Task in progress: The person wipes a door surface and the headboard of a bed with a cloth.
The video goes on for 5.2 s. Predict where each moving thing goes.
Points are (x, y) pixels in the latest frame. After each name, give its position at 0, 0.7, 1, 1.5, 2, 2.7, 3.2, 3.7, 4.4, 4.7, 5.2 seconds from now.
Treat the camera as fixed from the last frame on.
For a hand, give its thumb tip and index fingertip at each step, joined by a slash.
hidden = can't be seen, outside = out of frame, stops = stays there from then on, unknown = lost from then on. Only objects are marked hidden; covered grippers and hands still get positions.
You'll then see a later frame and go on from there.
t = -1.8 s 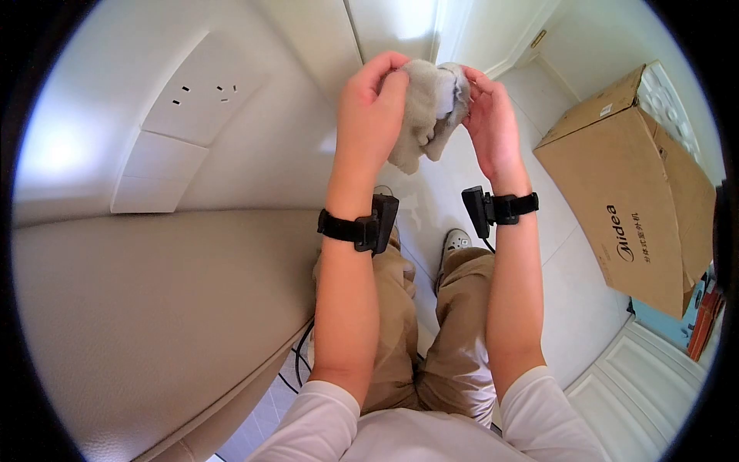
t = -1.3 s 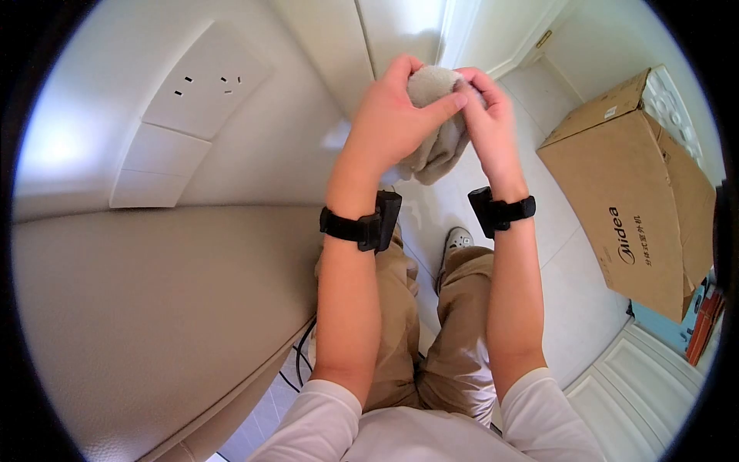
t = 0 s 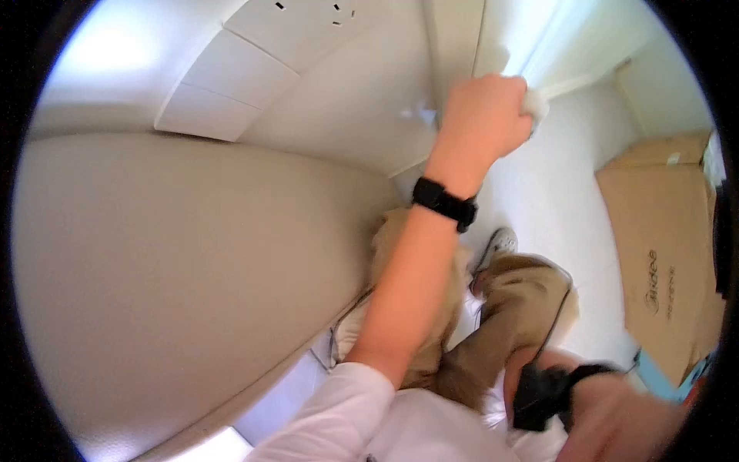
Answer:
grey cleaning cloth: (535, 109) (540, 93) (541, 101) (535, 108) (493, 138) (496, 128) (504, 134) (505, 128) (476, 49) (476, 46) (480, 78)
left hand: (511, 108)/(503, 96) (533, 96)/(522, 91) (525, 107)/(518, 96) (524, 121)/(516, 112) (492, 128)/(486, 106) (482, 123)/(480, 118) (494, 135)/(489, 123) (496, 130)/(493, 117) (468, 68)/(452, 42) (470, 60)/(453, 41) (475, 88)/(463, 69)

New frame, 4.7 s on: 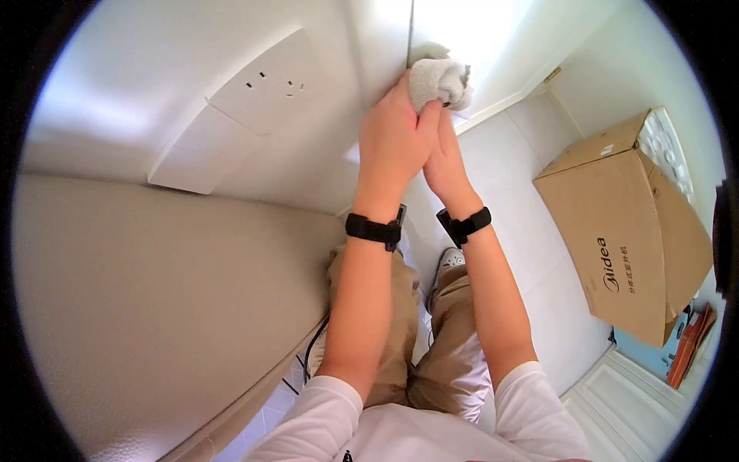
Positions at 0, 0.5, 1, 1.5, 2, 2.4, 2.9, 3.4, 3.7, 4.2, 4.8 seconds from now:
grey cleaning cloth: (440, 85) (439, 112) (446, 125) (471, 135) (474, 146) (479, 140) (431, 89) (411, 88) (409, 94) (424, 89) (440, 78)
left hand: (435, 98)/(421, 81) (437, 121)/(426, 104) (443, 131)/(443, 111) (469, 139)/(460, 92) (458, 149)/(453, 125) (433, 128)/(435, 116) (398, 102)/(399, 84) (373, 101)/(412, 106) (394, 93)/(429, 89) (414, 97)/(430, 99) (445, 90)/(450, 80)
right hand: (425, 115)/(416, 108) (447, 127)/(447, 124) (447, 132)/(453, 111) (482, 119)/(478, 110) (497, 127)/(492, 114) (521, 126)/(523, 114) (460, 86)/(443, 86) (426, 119)/(428, 86) (412, 134)/(418, 100) (397, 145)/(408, 119) (416, 129)/(431, 90)

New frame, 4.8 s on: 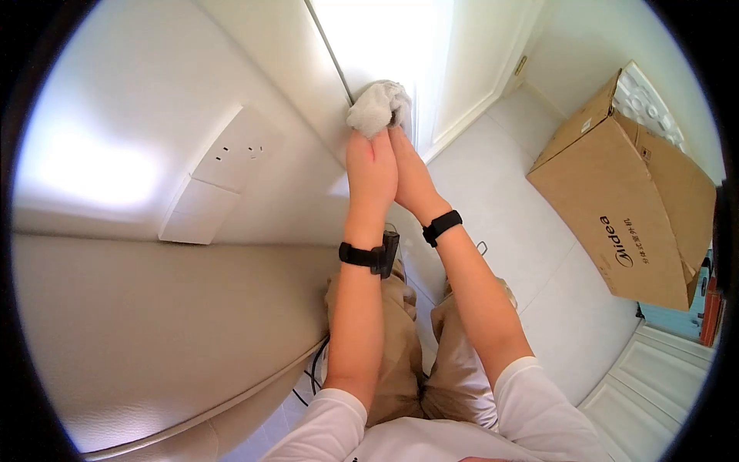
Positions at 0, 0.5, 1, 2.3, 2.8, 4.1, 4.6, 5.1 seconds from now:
grey cleaning cloth: (379, 106) (377, 110) (374, 98) (370, 124) (362, 141) (384, 141) (423, 131) (432, 138)
left hand: (378, 118)/(386, 106) (368, 122)/(381, 122) (367, 121)/(374, 110) (355, 119)/(365, 115) (299, 121)/(321, 110) (347, 122)/(341, 125) (382, 117)/(372, 128) (383, 120)/(366, 88)
right hand: (372, 156)/(377, 118) (388, 164)/(389, 132) (394, 146)/(407, 99) (375, 166)/(373, 129) (380, 154)/(398, 115) (430, 139)/(432, 125) (485, 125)/(477, 112) (492, 116)/(485, 110)

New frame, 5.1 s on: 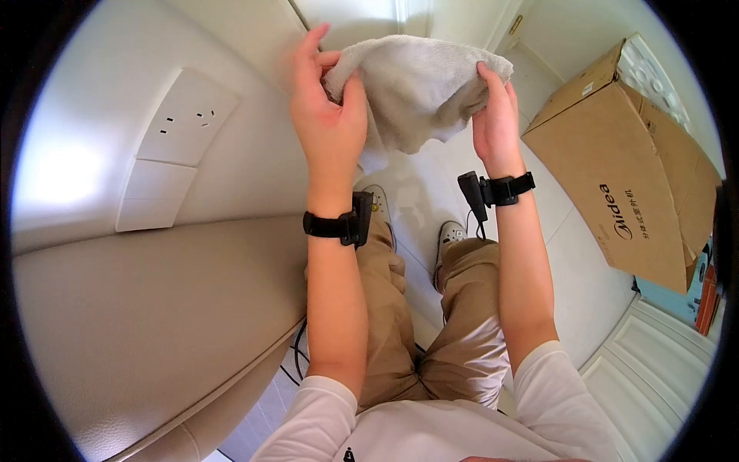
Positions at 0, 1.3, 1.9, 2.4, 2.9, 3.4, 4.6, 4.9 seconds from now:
grey cleaning cloth: (416, 88) (405, 89) (407, 136) (406, 130) (410, 136) (400, 126) (413, 138) (409, 136)
left hand: (354, 68)/(331, 33) (338, 58)/(360, 58) (399, 81)/(407, 87) (404, 86)/(407, 111) (408, 98)/(401, 124) (322, 64)/(329, 93) (399, 107)/(402, 94) (394, 117)/(398, 103)
right hand: (486, 66)/(477, 60) (507, 62)/(482, 45) (431, 70)/(410, 78) (419, 85)/(416, 109) (428, 94)/(437, 120) (476, 63)/(479, 73) (416, 93)/(413, 119) (406, 94)/(398, 118)

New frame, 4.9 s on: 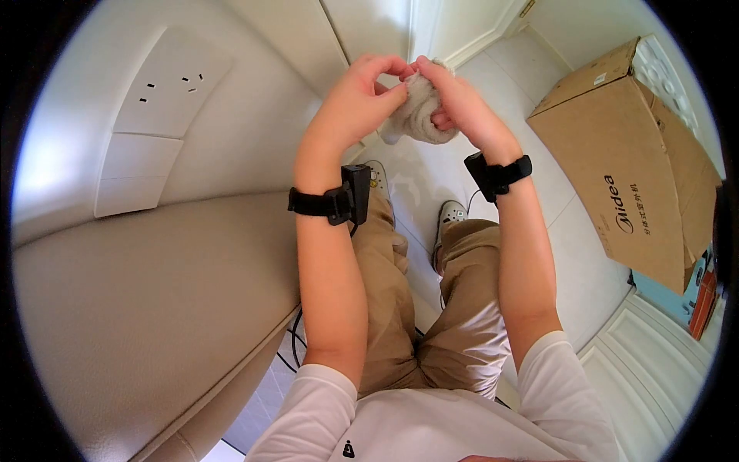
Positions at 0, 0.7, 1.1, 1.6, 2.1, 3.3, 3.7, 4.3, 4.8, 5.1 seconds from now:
grey cleaning cloth: (420, 109) (411, 84) (431, 91) (424, 88) (411, 73) (384, 104) (390, 81) (395, 34) (355, 39) (333, 30)
left hand: (405, 87)/(410, 73) (387, 40)/(380, 39) (427, 82)/(417, 81) (421, 92)/(417, 61) (401, 70)/(394, 58) (368, 54)/(372, 78) (353, 32)/(377, 42) (339, 40)/(352, 42) (332, 42)/(333, 23) (301, 50)/(312, 30)
right hand: (420, 64)/(408, 89) (427, 43)/(400, 73) (439, 52)/(415, 45) (434, 80)/(409, 50) (413, 77)/(399, 55) (401, 90)/(405, 59) (395, 65)/(390, 42) (405, 34)/(420, 11) (330, 60)/(350, 28) (307, 62)/(330, 17)

